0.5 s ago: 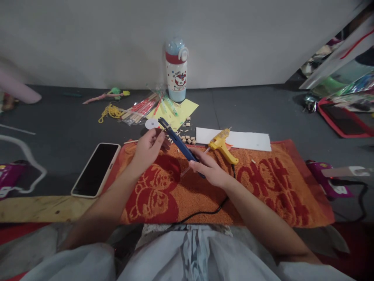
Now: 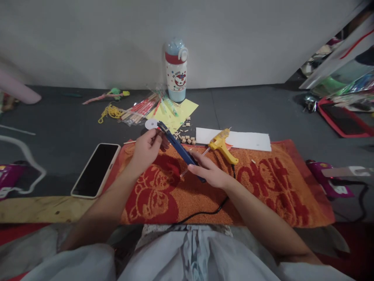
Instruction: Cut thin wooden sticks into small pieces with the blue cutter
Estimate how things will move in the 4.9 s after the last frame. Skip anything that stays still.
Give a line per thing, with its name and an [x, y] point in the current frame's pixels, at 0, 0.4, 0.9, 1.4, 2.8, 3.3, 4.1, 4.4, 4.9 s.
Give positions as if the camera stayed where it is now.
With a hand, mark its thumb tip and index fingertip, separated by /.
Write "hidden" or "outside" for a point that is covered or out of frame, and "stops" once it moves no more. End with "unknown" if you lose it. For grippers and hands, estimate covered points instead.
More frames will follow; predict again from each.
left hand: [163, 135]/[165, 139] [167, 132]/[165, 139] [166, 132]/[164, 138] [167, 132]/[164, 139] [189, 154]/[183, 144] [189, 154]/[184, 144] [161, 131]/[166, 131] stops

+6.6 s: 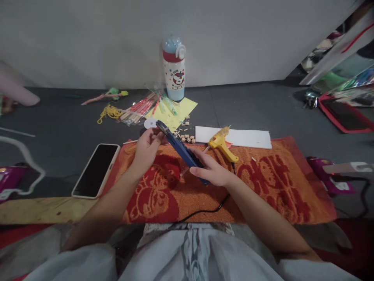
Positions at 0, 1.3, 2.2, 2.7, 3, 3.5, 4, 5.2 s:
blue cutter: [182, 151] [179, 148] [178, 148] [179, 147] [182, 143] [178, 142] [177, 143] [182, 150]
left hand: [164, 132]/[164, 134] [160, 136]/[162, 141] [163, 134]/[159, 146] [165, 130]/[162, 142] [184, 146]/[183, 146] [189, 152]/[184, 144] [188, 152]/[184, 146] [160, 128]/[166, 128]
right hand: [188, 169]/[181, 151] [189, 167]/[183, 150] [189, 168]/[183, 150] [189, 164]/[183, 147] [188, 160]/[181, 146] [185, 162]/[177, 151] [184, 162]/[178, 151] [188, 165]/[180, 154]

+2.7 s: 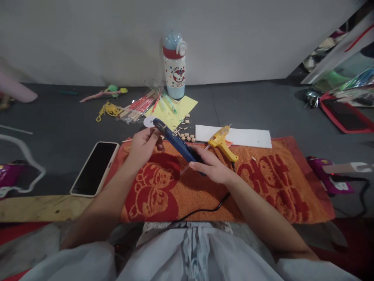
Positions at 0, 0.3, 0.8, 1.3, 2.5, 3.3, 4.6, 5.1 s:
left hand: [164, 128]/[162, 140] [184, 145]/[183, 144] [188, 151]/[183, 143] [188, 150]/[183, 145] [159, 126]/[166, 127] [161, 129]/[163, 130] [166, 133]/[163, 139] [166, 132]/[164, 139]

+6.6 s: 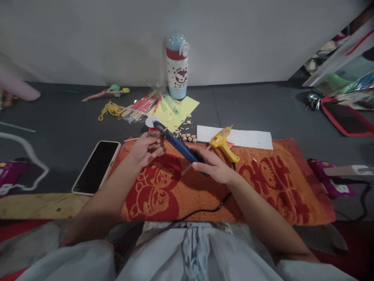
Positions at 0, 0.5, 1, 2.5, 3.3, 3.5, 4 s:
short wooden stick piece: [158, 133] hidden hidden hidden hidden [151, 142] hidden
left hand: [163, 139]/[158, 143] [161, 136]/[161, 142] [162, 137]/[163, 143] [182, 142]/[180, 140] [190, 151]/[183, 145] [188, 150]/[184, 147] [184, 142]/[182, 141]
right hand: [191, 164]/[183, 151] [190, 162]/[184, 147] [190, 165]/[185, 147] [186, 159]/[182, 148] [184, 162]/[181, 146] [185, 161]/[180, 148] [190, 155]/[186, 153]

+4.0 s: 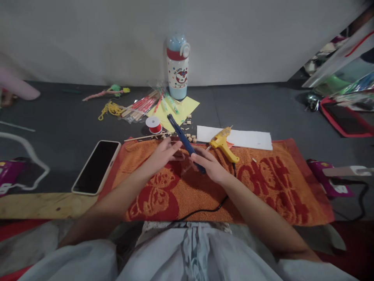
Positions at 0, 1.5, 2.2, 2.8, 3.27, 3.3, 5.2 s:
blue cutter: [186, 143] [193, 141] [203, 134] [207, 130] [203, 133] [203, 134] [209, 131]
short wooden stick piece: hidden [150, 164] [167, 138] [176, 131] [175, 139] [175, 140] hidden
left hand: [184, 142]/[182, 141] [149, 164]/[146, 165] [171, 140]/[168, 138] [176, 131]/[173, 129] [173, 140]/[173, 139] [173, 140]/[174, 140] unknown
right hand: [190, 155]/[187, 153] [202, 152]/[199, 158] [212, 144]/[203, 147] [215, 138]/[204, 141] [209, 142]/[203, 151] [209, 142]/[203, 151] [215, 139]/[203, 138]

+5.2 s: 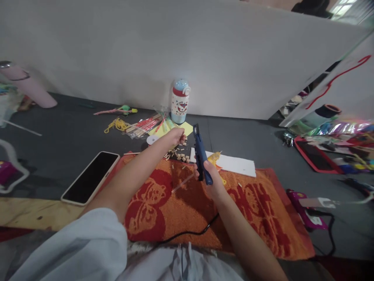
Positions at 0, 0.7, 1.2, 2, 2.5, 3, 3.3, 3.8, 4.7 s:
blue cutter: [201, 154] [203, 154] [199, 155] [197, 157] [185, 163] [182, 163] [181, 162] [177, 165] [179, 168]
long thin wooden stick: [133, 154] [133, 154] [155, 151] [161, 150] [162, 143] [163, 150] [162, 149] [160, 150] [159, 153]
right hand: [205, 161]/[196, 159] [205, 161]/[197, 160] [202, 163]/[195, 165] [199, 164]/[195, 170] [187, 174]/[184, 164] [185, 176]/[183, 164] [184, 176]/[182, 164] [182, 180]/[179, 167] [182, 184]/[180, 165]

